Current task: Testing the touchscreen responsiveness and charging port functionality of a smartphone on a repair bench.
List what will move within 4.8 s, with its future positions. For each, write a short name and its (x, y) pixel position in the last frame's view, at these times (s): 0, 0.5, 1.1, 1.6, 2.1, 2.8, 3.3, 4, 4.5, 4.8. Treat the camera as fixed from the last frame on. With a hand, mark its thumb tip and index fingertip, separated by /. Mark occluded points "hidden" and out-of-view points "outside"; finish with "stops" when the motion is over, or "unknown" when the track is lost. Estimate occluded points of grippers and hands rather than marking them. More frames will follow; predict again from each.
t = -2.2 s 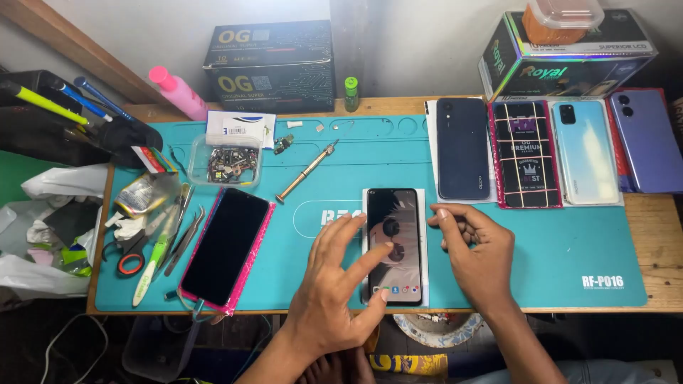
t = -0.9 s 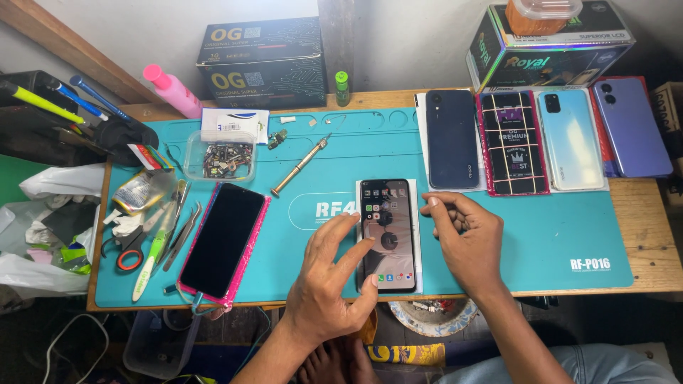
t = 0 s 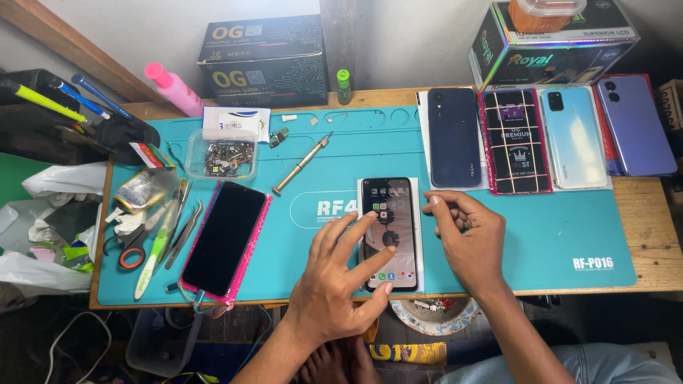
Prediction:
black smartphone with lit screen: (388, 235) (388, 235) (388, 235) (388, 235) (391, 237) (398, 225) (397, 213) stops
left hand: (389, 284)/(394, 252) (376, 278)/(376, 245) (382, 279)/(384, 248) (355, 254)/(354, 226) (367, 246)/(362, 222) (367, 238)/(372, 210) (365, 233)/(366, 203) (388, 258)/(382, 217) (383, 259)/(373, 212) (394, 267)/(392, 224)
right hand: (434, 199)/(424, 195) (434, 200)/(425, 195) (434, 199)/(425, 195) (428, 218)/(421, 206) (423, 248)/(416, 226) (459, 202)/(415, 194) (429, 199)/(390, 196) (425, 202)/(381, 198) stops

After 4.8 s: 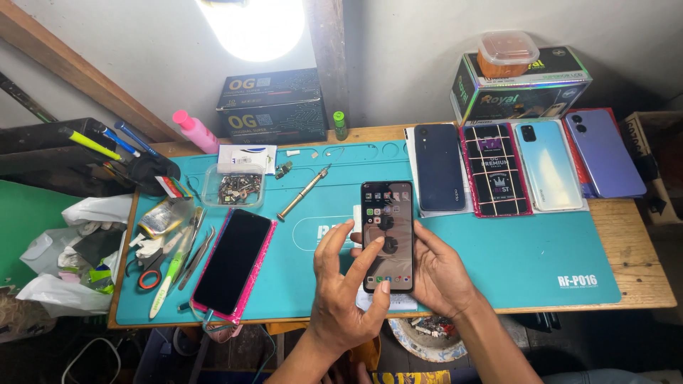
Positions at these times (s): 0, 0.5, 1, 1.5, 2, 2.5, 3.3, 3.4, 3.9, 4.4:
left hand: (384, 281)/(380, 242) (384, 283)/(384, 242) (365, 272)/(361, 236) (357, 244)/(340, 205) (362, 198)/(367, 195) (366, 205)/(372, 202) (373, 228)/(352, 185) (376, 243)/(353, 195) (397, 272)/(398, 224) (397, 266)/(391, 214)

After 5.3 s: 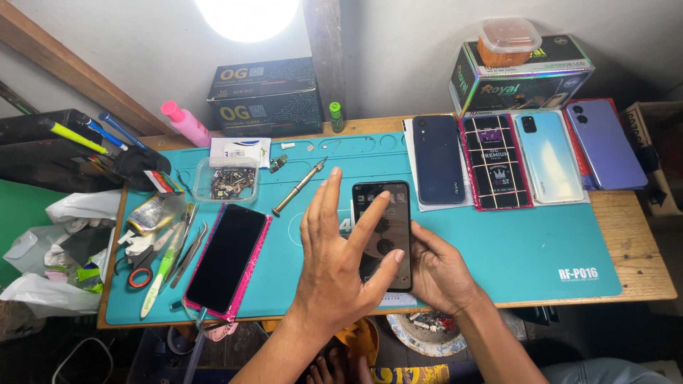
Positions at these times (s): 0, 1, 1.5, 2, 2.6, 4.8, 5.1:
black smartphone with lit screen: (382, 236) (383, 235) (383, 235) (382, 236) (383, 235) hidden (400, 247)
left hand: (398, 252)/(387, 196) (397, 253)/(391, 204) (396, 253)/(389, 201) (403, 252)/(403, 201) (371, 265)/(345, 215) outside outside
right hand: (412, 223)/(380, 221) (411, 222)/(383, 225) (412, 222)/(383, 221) (412, 223)/(386, 223) (410, 221)/(365, 219) (362, 365)/(345, 363) (381, 337)/(357, 323)

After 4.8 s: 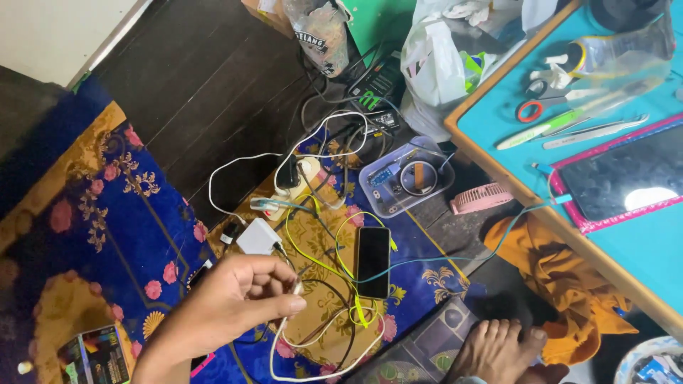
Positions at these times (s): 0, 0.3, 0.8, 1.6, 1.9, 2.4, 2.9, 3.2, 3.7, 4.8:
white charging cable: (280, 333) (524, 374) outside outside outside outside outside stops
left hand: (309, 304)/(303, 302) (600, 348)/(583, 325) outside outside outside outside outside outside outside outside
right hand: (537, 358)/(514, 336) (622, 376)/(591, 334) outside outside outside outside outside outside outside outside

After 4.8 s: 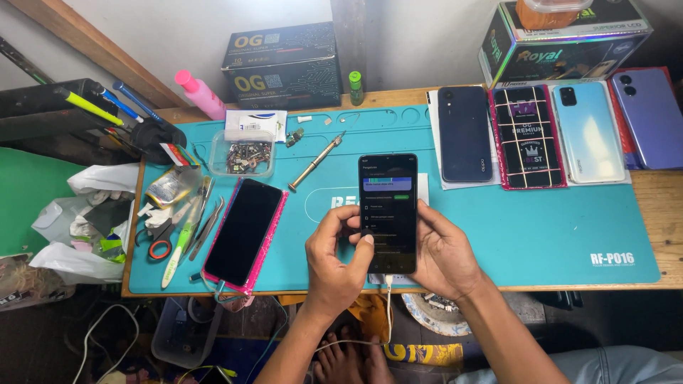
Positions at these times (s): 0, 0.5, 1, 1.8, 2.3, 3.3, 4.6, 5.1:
left hand: (366, 236)/(367, 219) (367, 236)/(367, 218) (365, 228)/(366, 218) (365, 233)/(367, 217) (369, 228)/(369, 219) (357, 224)/(365, 220) (365, 230)/(366, 222) (366, 225)/(367, 221)

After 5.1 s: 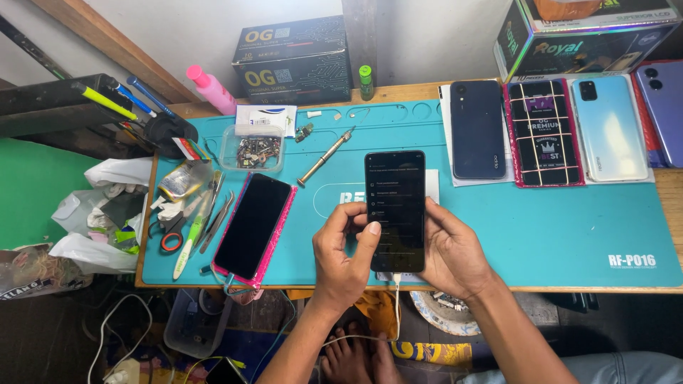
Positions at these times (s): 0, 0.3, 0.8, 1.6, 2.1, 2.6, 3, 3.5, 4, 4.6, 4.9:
left hand: (373, 222)/(375, 217) (379, 222)/(376, 218) (369, 221)/(374, 216) (365, 222)/(371, 208) (372, 233)/(372, 207) (371, 233)/(372, 208) (371, 233)/(373, 210) (373, 239)/(381, 209) (383, 248)/(398, 234) (377, 246)/(370, 200) (375, 245)/(367, 199)

